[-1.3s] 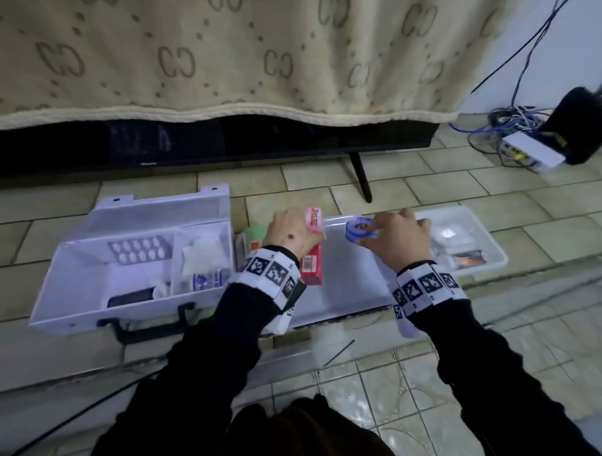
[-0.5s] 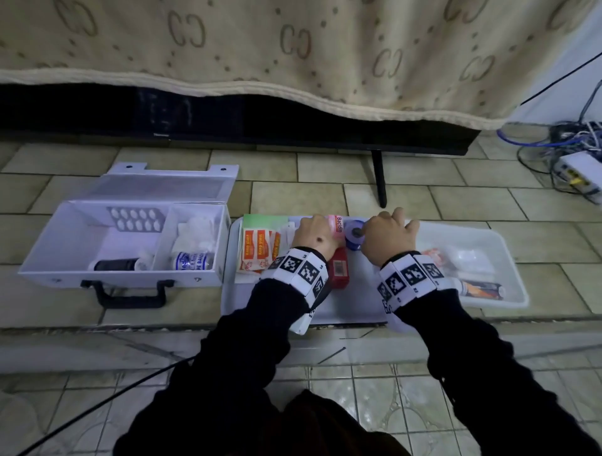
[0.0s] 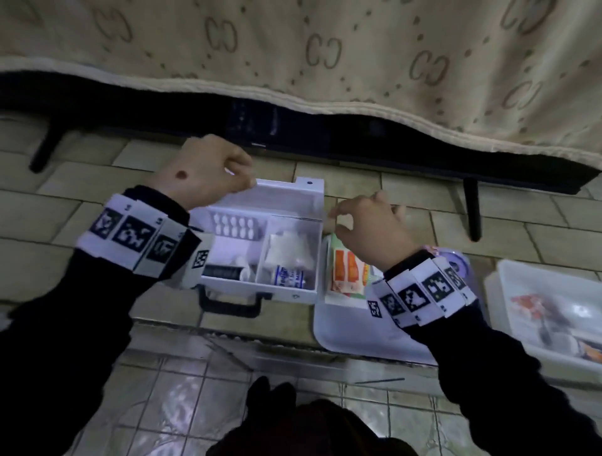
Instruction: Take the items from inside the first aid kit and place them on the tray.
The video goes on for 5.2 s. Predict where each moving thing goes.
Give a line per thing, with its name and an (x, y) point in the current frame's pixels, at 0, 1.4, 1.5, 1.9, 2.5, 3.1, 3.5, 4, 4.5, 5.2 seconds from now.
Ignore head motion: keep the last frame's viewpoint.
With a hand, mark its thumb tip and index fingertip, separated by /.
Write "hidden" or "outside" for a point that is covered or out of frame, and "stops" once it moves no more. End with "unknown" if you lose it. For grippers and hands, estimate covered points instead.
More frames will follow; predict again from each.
black tube with white cap: (226, 273) (222, 245) (233, 220) (398, 283) (396, 289) (396, 293) stops
small white stick: hidden (280, 217) (331, 225) (420, 296) (422, 301) (416, 301) stops
blister pack of white pills: (234, 227) (234, 227) (234, 227) (234, 227) (234, 227) (234, 227) (239, 225) (237, 221) (267, 183) (341, 327)
small brown case: hidden (249, 273) (249, 273) (249, 273) (249, 273) (249, 273) (245, 277) (242, 276) (340, 250) (372, 326)
left hand: (253, 177)/(254, 165) (216, 252)/(209, 250) (235, 230)/(225, 229) (401, 292)/(382, 298) (404, 295)/(385, 281) (241, 191)/(238, 181) (233, 223)/(241, 200) (231, 207)/(242, 206) (269, 185)/(273, 155) (332, 320)/(333, 297)
right hand: (336, 220)/(324, 211) (292, 209)/(284, 196) (340, 217)/(332, 204) (425, 283)/(413, 276) (416, 278)/(412, 271) (299, 223)/(292, 216) (247, 251)/(243, 253) (239, 251)/(246, 246) (346, 248)/(341, 229) (371, 305)/(359, 302)

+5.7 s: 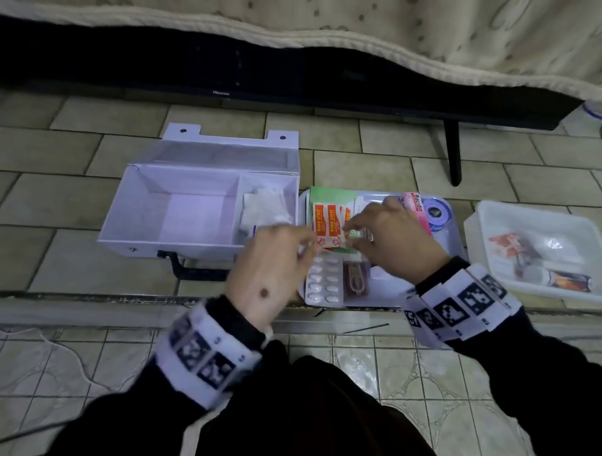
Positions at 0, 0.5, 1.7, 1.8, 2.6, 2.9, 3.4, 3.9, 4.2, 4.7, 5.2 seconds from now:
small translucent gauze packet: (265, 208) (260, 207) (470, 206) (473, 230) hidden hidden (467, 248) stops
bandage roll with blue label: (267, 237) (267, 237) (291, 191) (316, 189) (474, 266) (469, 259) (462, 248) stops
white square gauze pad: hidden hidden (262, 217) (262, 217) (262, 217) (262, 217) (262, 217) (262, 217) (275, 222) (317, 193) (425, 306)
left hand: (318, 243)/(322, 235) (247, 197)/(252, 185) (298, 196)/(295, 174) (323, 197)/(324, 173) (482, 263)/(459, 240) (470, 228)/(452, 217) (376, 134)/(369, 146) (274, 196)/(269, 180) (266, 231)/(272, 204) (306, 204)/(335, 179) (431, 300)/(435, 303)
right hand: (345, 235)/(338, 222) (262, 211)/(268, 189) (474, 223)/(475, 212) (477, 250)/(476, 238) (517, 232)/(504, 209) (515, 237)/(502, 220) (488, 214)/(470, 205) (322, 181)/(309, 174) (297, 214)/(287, 203) (394, 194)/(378, 178) (489, 218)/(474, 198)

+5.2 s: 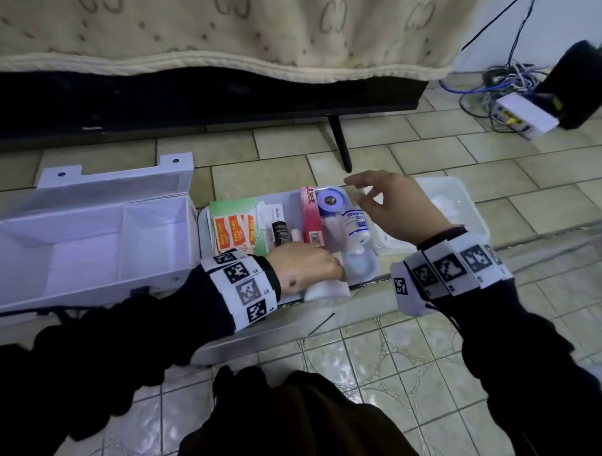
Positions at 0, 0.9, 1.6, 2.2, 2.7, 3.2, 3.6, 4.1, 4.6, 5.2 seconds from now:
bandage roll with blue label: (355, 228) (355, 228) (355, 228) (357, 226) (356, 224) (351, 211) stops
white square gauze pad: (328, 289) (330, 283) (340, 281) (341, 273) (337, 271) (335, 254) (326, 256) (314, 258) stops
clear plastic lid: (440, 212) (440, 212) (440, 212) (440, 212) (440, 212) (440, 212) (440, 212) (424, 212) (436, 212) (456, 157)
left hand: (331, 282)/(339, 282) (305, 283)/(337, 284) (337, 301)/(337, 278) (321, 284)/(343, 272) (308, 282)/(341, 268) (310, 270)/(341, 254) (375, 257)/(368, 232) (388, 255)/(379, 216) (379, 252)/(371, 236) (382, 264)/(384, 256)
right hand: (356, 195)/(344, 180) (345, 198)/(326, 186) (354, 205)/(335, 195) (368, 212)/(346, 201) (360, 214)/(339, 201) (367, 205)/(351, 194) (383, 254)/(385, 227) (387, 258)/(389, 238) (403, 223)/(398, 220) (483, 145)/(474, 146)

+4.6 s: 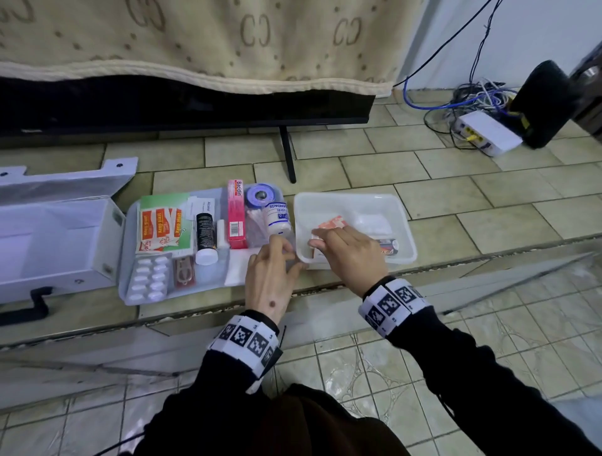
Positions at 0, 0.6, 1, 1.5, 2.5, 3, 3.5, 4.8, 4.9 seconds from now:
clear plastic lid: (355, 226) (370, 171) (397, 130) (355, 174) (341, 172) stops
bag of white cotton: (373, 224) (373, 224) (373, 224) (373, 224) (373, 224) (367, 226) (356, 225) (256, 256) (256, 253)
orange and black tube: (384, 247) (384, 247) (384, 247) (384, 247) (384, 247) (384, 247) (368, 249) (315, 190) (310, 190)
left hand: (303, 264)/(291, 247) (306, 277)/(305, 268) (308, 286)/(308, 276) (312, 279)/(311, 269) (367, 208)/(362, 206) (363, 222)/(352, 209) (356, 226)/(339, 214) (263, 268)/(251, 246) (263, 267)/(258, 269)
right hand: (312, 235)/(317, 233) (380, 158)/(380, 159) (454, 115)/(471, 105) (395, 173)/(394, 172) (395, 217)/(383, 202) (390, 222)/(389, 209) (377, 253)/(381, 230) (327, 183)/(333, 177) (321, 182)/(327, 177)

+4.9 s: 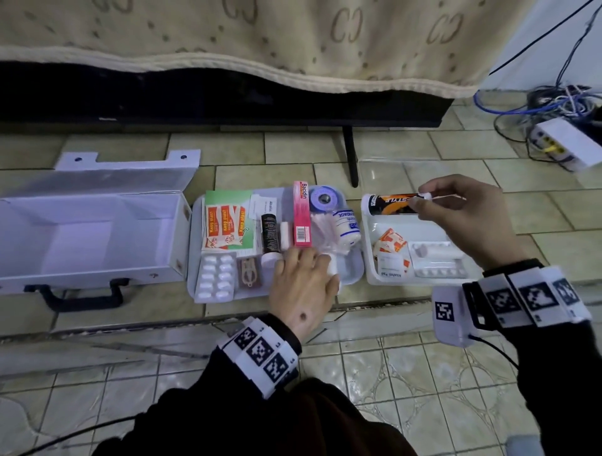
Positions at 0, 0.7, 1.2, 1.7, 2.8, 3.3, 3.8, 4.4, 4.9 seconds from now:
bag of white cotton: (330, 264) (316, 271) stops
orange and black tube: (397, 204) (251, 218) (241, 221) (250, 227) stops
blister pack of small white pills: (437, 269) (437, 269) (437, 269) (437, 269) (445, 262) (437, 221) (222, 245) (222, 272) (223, 273)
small white stick: (438, 251) (438, 251) (438, 251) (438, 251) hidden (477, 203) (366, 200) (287, 188) (285, 213)
left hand: (335, 279)/(324, 278) (177, 217)/(178, 196) (178, 215)/(179, 196) (268, 198)/(266, 175) (435, 272)/(427, 246) (435, 213)/(416, 207) (217, 242)/(208, 217) (218, 272)/(199, 261) (207, 272)/(201, 260)
right hand: (410, 197)/(419, 192) (250, 230)/(238, 214) (251, 245)/(238, 233) (406, 211)/(395, 195) (458, 235)/(449, 230) (482, 216)/(475, 200) (363, 212)/(358, 172) (281, 192)/(289, 165) (272, 189)/(281, 173)

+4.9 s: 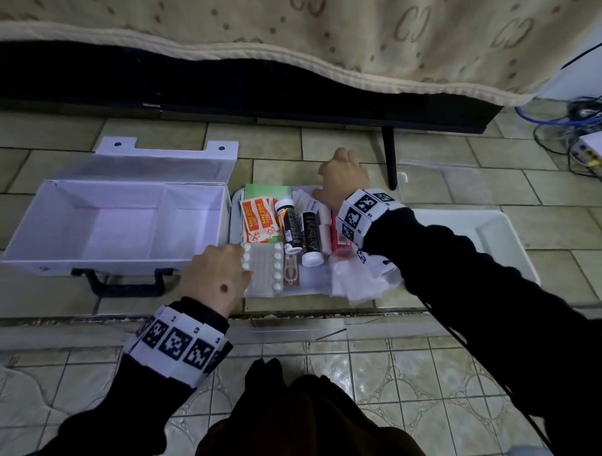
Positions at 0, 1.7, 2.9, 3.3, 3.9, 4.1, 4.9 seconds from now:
bunch of orange plasters: hidden hidden (464, 250) (451, 228) (428, 191) (334, 175) (264, 209)
white alcohol pad sachet: hidden (449, 269) hidden hidden (453, 198) (357, 180) (292, 195)
right hand: (314, 188)/(322, 172) (449, 269)/(451, 249) unknown

